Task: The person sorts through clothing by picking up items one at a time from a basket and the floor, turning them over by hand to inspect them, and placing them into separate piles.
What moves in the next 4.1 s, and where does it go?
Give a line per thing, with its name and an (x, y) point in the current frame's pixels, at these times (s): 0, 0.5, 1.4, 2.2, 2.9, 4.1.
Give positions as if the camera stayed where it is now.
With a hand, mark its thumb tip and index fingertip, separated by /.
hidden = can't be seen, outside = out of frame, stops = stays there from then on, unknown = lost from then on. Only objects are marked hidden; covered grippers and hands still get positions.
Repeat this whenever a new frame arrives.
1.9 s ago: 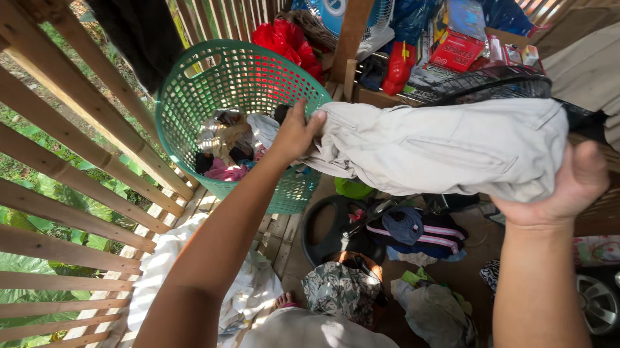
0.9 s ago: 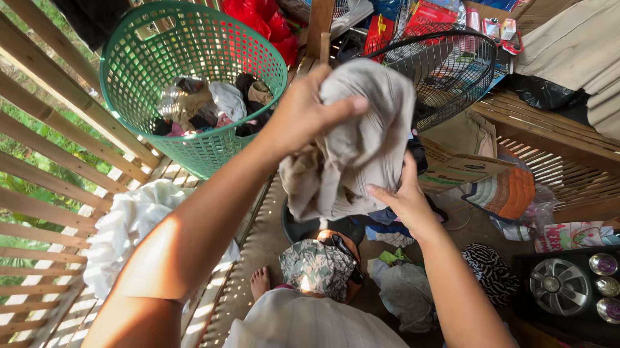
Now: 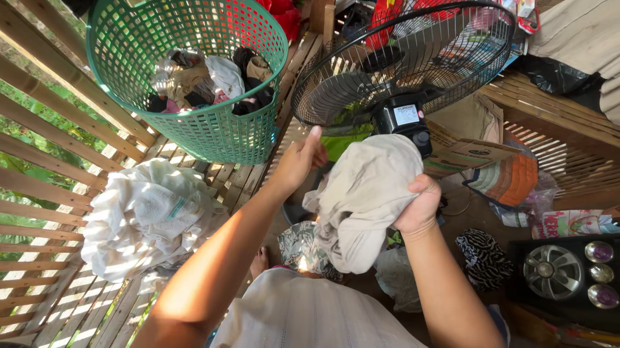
light beige shorts: (366, 198) (364, 196) (330, 142) (346, 151) (333, 169) (346, 174)
left hand: (317, 132)/(323, 157) (337, 165)/(357, 158) (235, 68)/(244, 77) (346, 166)/(334, 131) (332, 110)/(343, 115) (292, 142)/(317, 139)
right hand: (417, 185)/(380, 150) (413, 185)/(380, 151) (468, 156)/(425, 108) (428, 135)/(396, 127) (382, 170)/(385, 151) (389, 149)/(357, 130)

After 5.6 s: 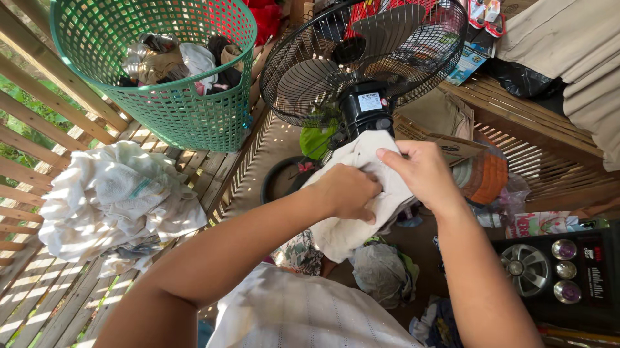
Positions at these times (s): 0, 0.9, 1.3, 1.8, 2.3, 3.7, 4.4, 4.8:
light beige shorts: (363, 193) (328, 176) (312, 167) (282, 155) (253, 160) (304, 216) (327, 221) (323, 225)
left hand: (369, 224)/(363, 197) (327, 160)/(313, 148) (282, 124)/(283, 107) (272, 182)/(267, 160) (283, 146)/(304, 132) (285, 165)/(296, 143) (309, 208)/(309, 184) (312, 219)/(313, 206)
right hand: (378, 154)/(378, 160) (372, 190)/(362, 169) (377, 143)/(356, 132) (304, 125)/(292, 132) (330, 154)/(325, 136) (356, 212)/(359, 210) (365, 241)/(367, 243) (351, 243)/(353, 244)

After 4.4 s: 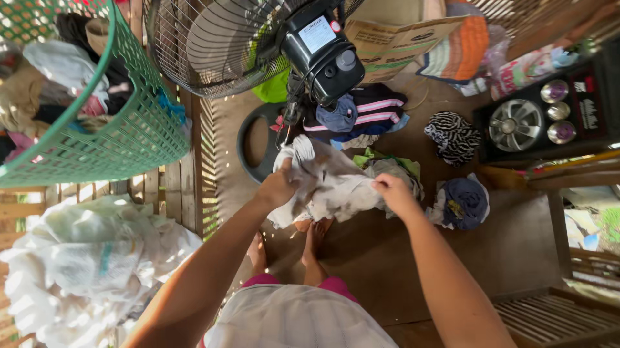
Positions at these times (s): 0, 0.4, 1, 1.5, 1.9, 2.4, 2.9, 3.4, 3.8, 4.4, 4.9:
light beige shorts: (325, 186) (316, 197) (305, 193) (298, 202) stops
white top with pink trim: (66, 70) (66, 70) (66, 70) (66, 70) (66, 70) (66, 70) (71, 74) (84, 81) outside (87, 27) (254, 116)
left hand: (299, 183)/(285, 156) (307, 186)/(301, 171) (298, 184)/(285, 163) (265, 167)/(235, 139) (162, 138)/(89, 81) outside (56, 94)/(39, 60) (47, 66)/(34, 52) outside outside (19, 13)/(14, 6)
right hand: (372, 185)/(375, 185) (357, 188)/(358, 187) (343, 181)/(337, 161) (300, 167)/(284, 134) (193, 149)/(152, 96) (23, 115)/outside (16, 111)/(12, 80) (19, 108)/(26, 81) (14, 105)/outside (167, 45)/outside (458, 96)/(454, 103)

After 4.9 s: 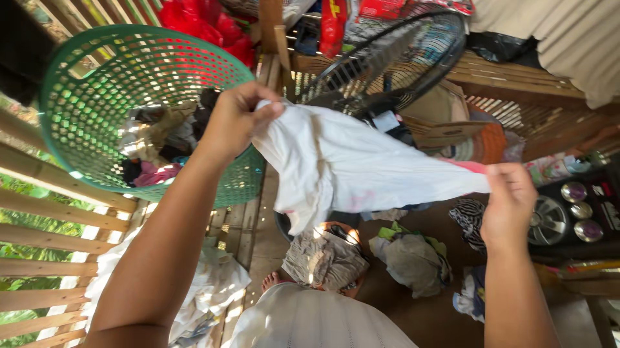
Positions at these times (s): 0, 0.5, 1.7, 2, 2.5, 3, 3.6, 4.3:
white top with pink trim: (354, 169) (406, 193) (445, 216) (437, 218) (405, 207) (384, 203) (408, 203) (399, 188)
left hand: (280, 109)/(277, 105) (349, 155)/(348, 150) (440, 211)/(434, 204) (430, 188)/(438, 188) (441, 191)/(441, 158) (355, 186)/(354, 172) (380, 214)/(373, 218) (371, 158)/(402, 159)
right hand: (491, 167)/(489, 170) (494, 162)/(492, 154) (508, 197)/(500, 158) (457, 211)/(468, 178) (411, 217)/(397, 218) (435, 188)/(413, 179) (469, 174)/(417, 160) (430, 185)/(403, 182)

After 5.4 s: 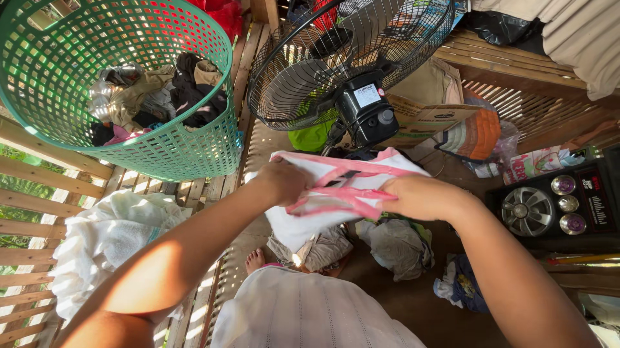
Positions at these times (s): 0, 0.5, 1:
white top with pink trim: (334, 193) (338, 170) (308, 170)
left hand: (294, 201)/(311, 192) (283, 169)/(282, 158) (247, 153)/(239, 114)
right hand: (382, 209)/(380, 202) (386, 194)/(392, 188) (387, 137)/(395, 128)

